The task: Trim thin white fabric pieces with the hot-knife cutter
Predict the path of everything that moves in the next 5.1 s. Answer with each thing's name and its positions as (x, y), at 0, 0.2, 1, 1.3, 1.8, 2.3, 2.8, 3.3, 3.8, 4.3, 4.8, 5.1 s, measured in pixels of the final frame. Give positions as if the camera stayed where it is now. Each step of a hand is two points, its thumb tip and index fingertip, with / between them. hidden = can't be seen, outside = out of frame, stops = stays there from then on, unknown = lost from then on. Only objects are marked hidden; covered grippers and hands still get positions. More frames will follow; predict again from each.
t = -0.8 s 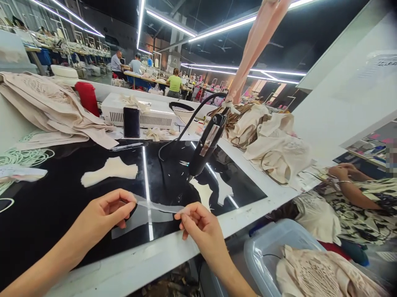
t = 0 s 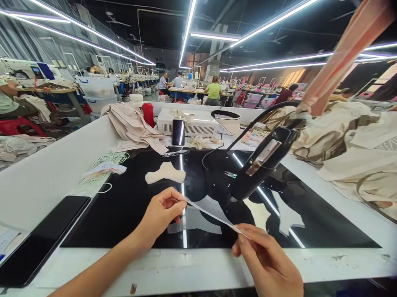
thin translucent white fabric piece: (210, 210) (212, 212) (200, 232) (202, 238) (201, 224) (200, 229) (199, 222) (196, 222) (196, 222) (195, 222) (195, 221) (197, 219)
left hand: (189, 205)/(183, 207) (189, 203)/(182, 206) (199, 231)/(192, 230) (196, 239)/(195, 245) (211, 237)/(205, 229) (210, 229)/(203, 235) (195, 218)/(194, 221) (187, 222)/(185, 228) (188, 221)/(185, 229) (186, 220)/(184, 227) (188, 216)/(186, 226) (200, 226)/(200, 224)
right hand: (240, 237)/(237, 235) (240, 240)/(237, 238) (230, 246)/(233, 220) (197, 243)/(196, 228) (209, 215)/(210, 225) (224, 224)/(219, 212) (210, 219)/(205, 221) (207, 218)/(201, 217) (207, 217)/(202, 217) (205, 217)/(200, 217) stops

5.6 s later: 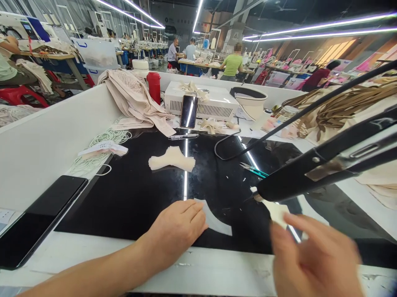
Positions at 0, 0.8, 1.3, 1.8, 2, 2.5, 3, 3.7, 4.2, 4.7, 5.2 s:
thin translucent white fabric piece: (210, 218) (213, 219) (214, 220) (213, 220) (213, 220) (212, 218) (212, 218) (211, 218) (210, 218) (210, 219) (197, 214)
black hot-knife cutter: (332, 160) (285, 155) (267, 158) (265, 151) (266, 152) (258, 152) (334, 189) (343, 194) (354, 211) (355, 208) (313, 194)
left hand: (209, 222)/(205, 216) (209, 221)/(207, 217) (206, 219)/(207, 224) (209, 220)/(205, 220) (208, 220)/(205, 220) (210, 222)/(205, 219) (213, 232)/(207, 219) (211, 229)/(204, 220) (210, 229)/(205, 220) (208, 227)/(203, 221) (174, 219)/(177, 210)
right hand: (265, 218)/(275, 205) (255, 163)/(266, 142) (236, 167)/(250, 149) (234, 166)/(244, 147) (231, 165)/(243, 148) (226, 165)/(237, 147) (298, 198)/(303, 169) (297, 204)/(304, 178) (314, 220)/(314, 185) (301, 217)/(305, 185) (259, 209)/(277, 173)

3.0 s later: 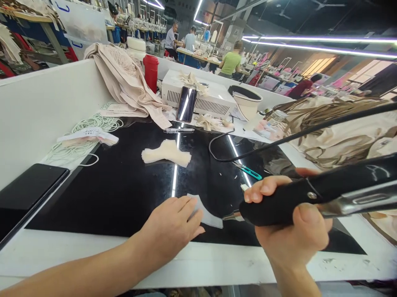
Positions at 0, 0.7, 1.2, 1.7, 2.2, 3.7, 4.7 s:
thin translucent white fabric piece: (203, 213) (203, 213) (201, 213) (202, 214) (190, 209) (178, 215) (190, 214)
black hot-knife cutter: (332, 192) (338, 196) (347, 212) (348, 209) (321, 194) (241, 167) (293, 171)
left hand: (204, 227)/(199, 214) (203, 224)/(196, 215) (202, 223)/(196, 215) (200, 222)/(195, 216) (166, 214)/(169, 204) (161, 204)/(169, 205) (175, 215)/(189, 208)
right hand: (297, 199)/(300, 171) (296, 205)/(300, 179) (313, 220)/(309, 187) (299, 217)/(301, 186) (269, 211)/(284, 174) (193, 181)/(211, 161) (244, 175)/(259, 159)

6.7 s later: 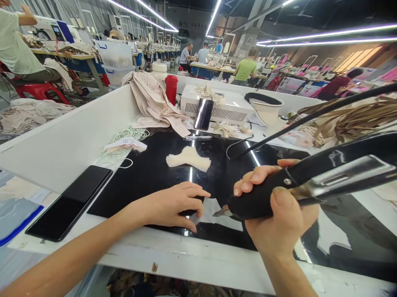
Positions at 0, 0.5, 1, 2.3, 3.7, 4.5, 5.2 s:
thin translucent white fabric piece: (212, 212) (203, 208) (203, 211) (211, 207) (216, 209) (218, 217) (218, 220)
black hot-knife cutter: (323, 176) (320, 175) (309, 178) (325, 199) (321, 196) (342, 202) (357, 196)
left hand: (198, 232)/(198, 222) (190, 190)/(196, 190) (204, 243)/(215, 211) (203, 227)/(210, 212) (204, 238)/(214, 222) (208, 240)/(209, 229) (211, 247)/(224, 231)
right hand: (269, 182)/(280, 165) (272, 180)/(285, 164) (258, 182)/(273, 167) (279, 201)/(294, 182) (270, 200)/(282, 179) (287, 198)/(305, 182) (291, 190)/(310, 179)

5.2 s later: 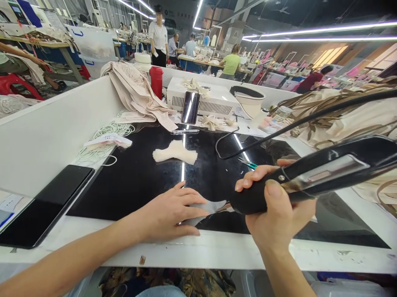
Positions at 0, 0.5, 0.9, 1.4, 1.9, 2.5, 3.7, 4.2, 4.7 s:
thin translucent white fabric piece: (205, 210) (206, 209) (201, 208) (187, 186) (177, 151) (182, 154) (173, 150) stops
black hot-knife cutter: (316, 174) (326, 173) (340, 152) (363, 166) stops
left hand: (200, 235)/(211, 220) (198, 232)/(209, 218) (191, 203)/(193, 200) (183, 181)/(180, 185) (174, 145)/(172, 144) (175, 149)/(176, 151) (244, 215)/(243, 214) (244, 215)/(242, 215) (242, 212)/(248, 213)
right hand: (265, 175)/(282, 163) (274, 173)/(294, 164) (291, 187)/(353, 177) (197, 181)/(194, 186) (179, 149)/(183, 147) (190, 216)/(185, 221) (263, 209)/(255, 212) (267, 213)/(256, 216) (270, 213)/(258, 216)

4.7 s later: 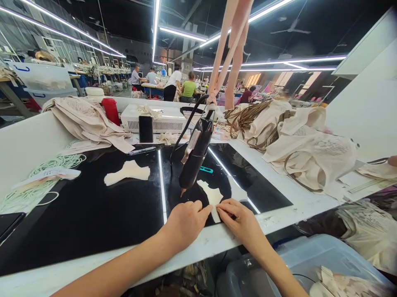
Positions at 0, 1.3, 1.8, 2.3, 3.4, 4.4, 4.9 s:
thin translucent white fabric piece: (213, 197) (227, 187) (197, 252) (195, 259) (200, 249) (152, 243) (149, 229)
left hand: (200, 214)/(207, 213) (204, 215)/(210, 210) (195, 216)/(190, 223) (191, 231)/(180, 220) (189, 225)/(178, 225) (161, 218)/(158, 220) (163, 209)/(161, 215)
right hand: (219, 207)/(213, 213) (243, 186)/(235, 183) (196, 219)/(189, 222) (196, 231)/(187, 219) (208, 234)/(200, 227) unknown

